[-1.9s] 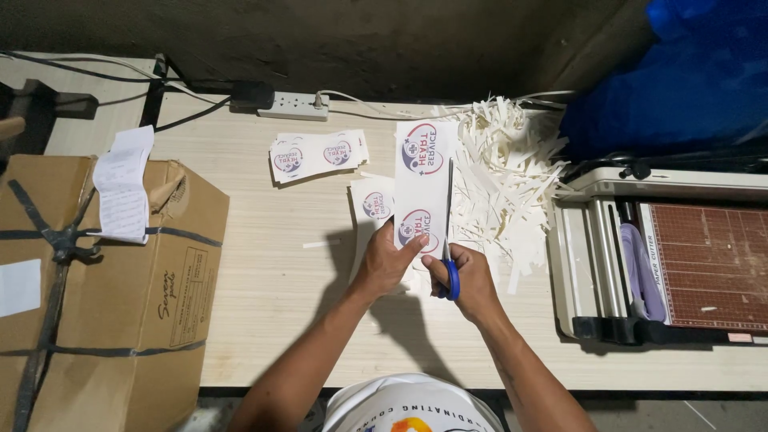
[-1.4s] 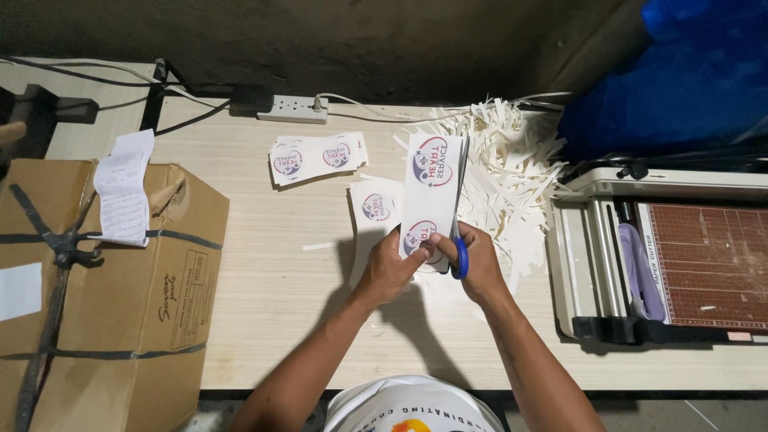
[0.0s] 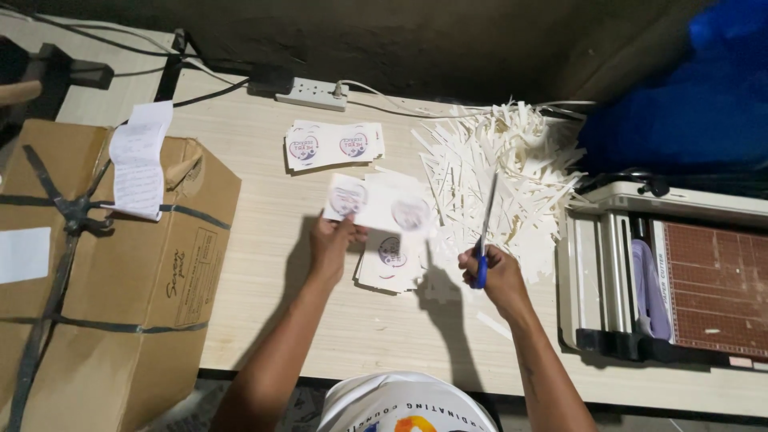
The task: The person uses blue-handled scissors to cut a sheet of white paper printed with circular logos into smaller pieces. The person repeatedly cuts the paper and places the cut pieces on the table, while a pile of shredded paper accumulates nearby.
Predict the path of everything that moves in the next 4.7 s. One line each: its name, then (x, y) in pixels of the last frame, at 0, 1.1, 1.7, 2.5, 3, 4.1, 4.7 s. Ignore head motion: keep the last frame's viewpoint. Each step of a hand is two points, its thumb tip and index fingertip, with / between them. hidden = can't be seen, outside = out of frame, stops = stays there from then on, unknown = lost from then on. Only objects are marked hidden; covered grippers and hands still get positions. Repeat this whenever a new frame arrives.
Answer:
blue-handled scissors: (485, 234) (447, 261) (445, 260) (451, 257) (493, 260) (485, 279) (470, 300)
white paper sheet with two logos: (379, 205) (331, 148) stops
white paper sheet with two logos: (391, 238) (391, 238) (387, 229) (403, 245) (449, 305) (407, 314) (421, 279)
left hand: (351, 214)/(350, 206) (307, 172)/(299, 179) (384, 228)/(363, 214) (379, 243)/(374, 240) (408, 283)/(404, 268) (431, 297)/(432, 287) (449, 243)/(444, 225)
right hand: (460, 256)/(464, 259) (448, 285)/(459, 280) (446, 283)/(458, 280) (442, 277)/(456, 275) (471, 276)/(467, 280) (452, 297)/(450, 286) (447, 328)/(450, 319)

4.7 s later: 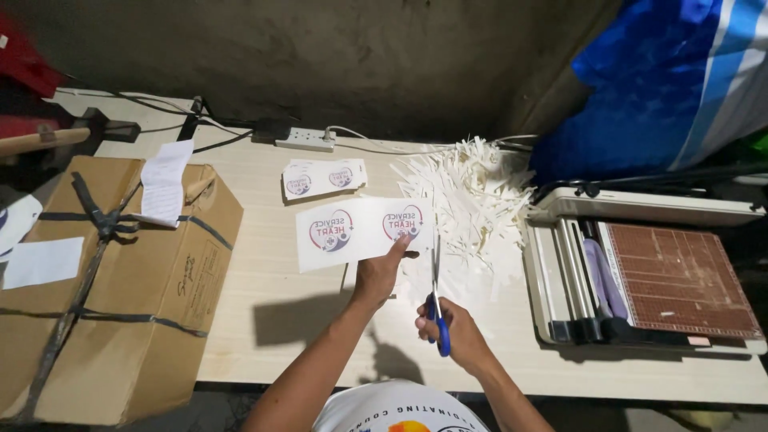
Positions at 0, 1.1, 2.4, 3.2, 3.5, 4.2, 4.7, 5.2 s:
blue-handled scissors: (436, 294) (439, 279) (444, 272) (460, 252) (467, 241) (499, 228) (459, 247) (429, 273)
white paper sheet with two logos: (365, 229) (374, 224) (384, 238) (400, 243) (399, 246) (415, 235) (368, 227) (366, 215)
left hand: (407, 236)/(406, 226) (419, 228)/(422, 221) (425, 244)/(424, 244) (397, 234)/(396, 238) (401, 233)/(399, 233) (393, 238)/(409, 242) (414, 235)/(414, 233) (415, 220)/(415, 217)
right hand: (415, 319)/(420, 315) (421, 298)/(426, 306) (428, 287)/(431, 295) (435, 273)/(437, 272) (447, 258)/(447, 257) (472, 236)/(475, 237) (436, 264)/(435, 265) (410, 295)/(415, 295)

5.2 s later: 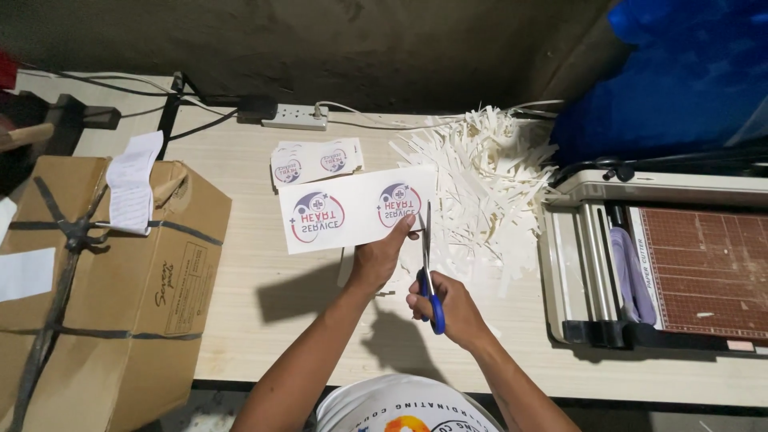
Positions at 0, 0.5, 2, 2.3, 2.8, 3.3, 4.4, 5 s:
blue-handled scissors: (428, 271) (434, 268) (473, 235) (468, 232) (425, 279) (423, 273) (430, 257) (435, 252)
white paper sheet with two logos: (358, 210) (366, 210) (391, 215) (410, 203) (381, 168) (390, 170) (407, 186) (411, 190)
left hand: (410, 217)/(411, 212) (417, 218)/(417, 215) (415, 258)/(413, 253) (421, 248)/(422, 239) (393, 215)/(384, 205) (400, 216)/(396, 209) (413, 231)/(406, 227) (415, 235)/(408, 230)
right hand: (408, 297)/(414, 295) (416, 290)/(421, 297) (444, 254)/(446, 250) (437, 253)/(441, 254) (406, 306)/(411, 301) (404, 296)/(409, 299) (409, 278)/(415, 283) (413, 273)/(420, 280)

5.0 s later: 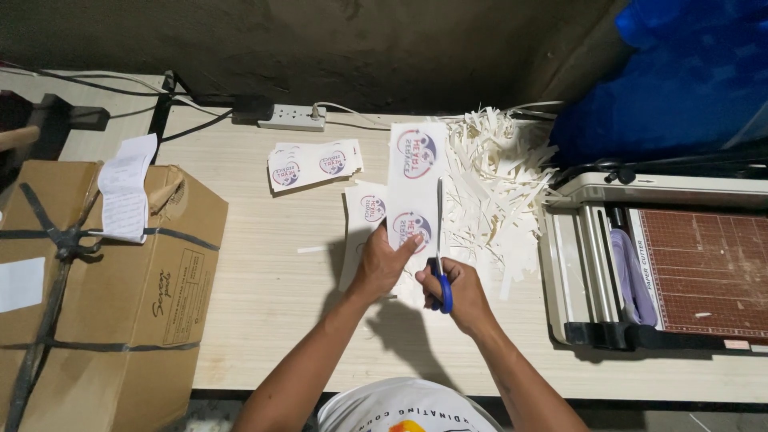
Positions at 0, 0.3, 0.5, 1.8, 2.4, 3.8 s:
blue-handled scissors: (439, 252) (446, 245) (444, 245) (452, 236) (521, 194) (433, 275)
white paper sheet with two logos: (415, 190) (420, 201) (418, 201) (424, 214) (437, 248) (373, 192)
left hand: (420, 235)/(412, 230) (425, 248)/(418, 244) (424, 248)/(420, 246) (429, 262)/(426, 250) (409, 284)/(405, 255) (395, 226)/(383, 217)
right hand: (417, 273)/(424, 281) (422, 266)/(427, 274) (421, 264)/(428, 276) (427, 247)/(428, 255) (478, 223)/(485, 213) (413, 304)/(416, 295)

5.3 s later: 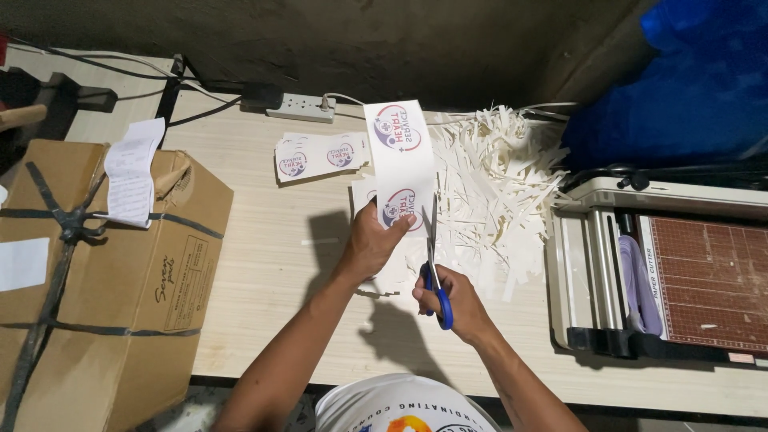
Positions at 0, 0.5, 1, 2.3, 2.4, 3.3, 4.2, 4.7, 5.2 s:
blue-handled scissors: (432, 266) (432, 264) (439, 248) (447, 225) (447, 225) (449, 214) (459, 250) (451, 258) (446, 258)
white paper sheet with two logos: (401, 167) (400, 168) (415, 175) (420, 190) (420, 189) (418, 204) (344, 191) (310, 151) (310, 159)
left hand: (413, 217)/(406, 210) (414, 218)/(407, 212) (423, 227)/(411, 204) (424, 240)/(419, 227) (423, 239)/(418, 227) (425, 252)/(420, 236) (314, 204)/(314, 200) (280, 169)/(280, 169) (344, 233)/(332, 225)
right hand: (412, 290)/(419, 292) (414, 285)/(421, 293) (417, 269)/(423, 277) (424, 241)/(428, 254) (423, 241)/(430, 257) (428, 231)/(427, 233) (438, 267)/(453, 269) (446, 283)/(462, 285) (445, 284)/(462, 280)

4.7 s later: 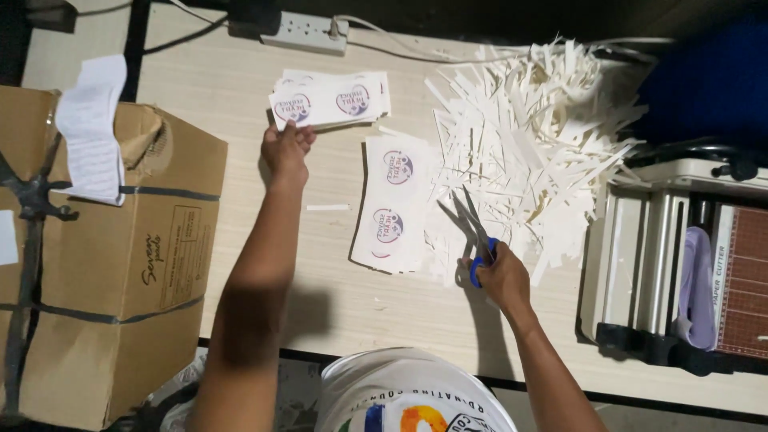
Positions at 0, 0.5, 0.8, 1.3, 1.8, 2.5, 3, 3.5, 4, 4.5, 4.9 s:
blue-handled scissors: (478, 236) (472, 236) (467, 234) (467, 234) (488, 225) (458, 265) (446, 259) (451, 254) (465, 243) (469, 239) (485, 239)
white paper sheet with two logos: (394, 199) (394, 199) (393, 200) (380, 194) (410, 224) (380, 205) (367, 206) (369, 205) (388, 223) (393, 221) (397, 201)
left hand: (290, 122)/(291, 121) (361, 203)/(348, 191) (373, 225)/(356, 209) (354, 212)/(350, 211) (423, 252)/(414, 228) (417, 208)/(415, 196) (426, 210)/(423, 196) (430, 208)/(428, 195) (443, 225)/(441, 211) (447, 225)/(444, 215) (442, 226)/(438, 225)
right hand: (469, 264)/(487, 267) (468, 264)/(488, 260) (464, 261)/(482, 254) (459, 262)/(481, 262) (453, 245)/(460, 245) (430, 293)/(436, 280) (421, 289)/(427, 283) (427, 280)/(433, 288) (437, 269)/(442, 275) (438, 265)/(447, 274) (454, 261)/(458, 265)

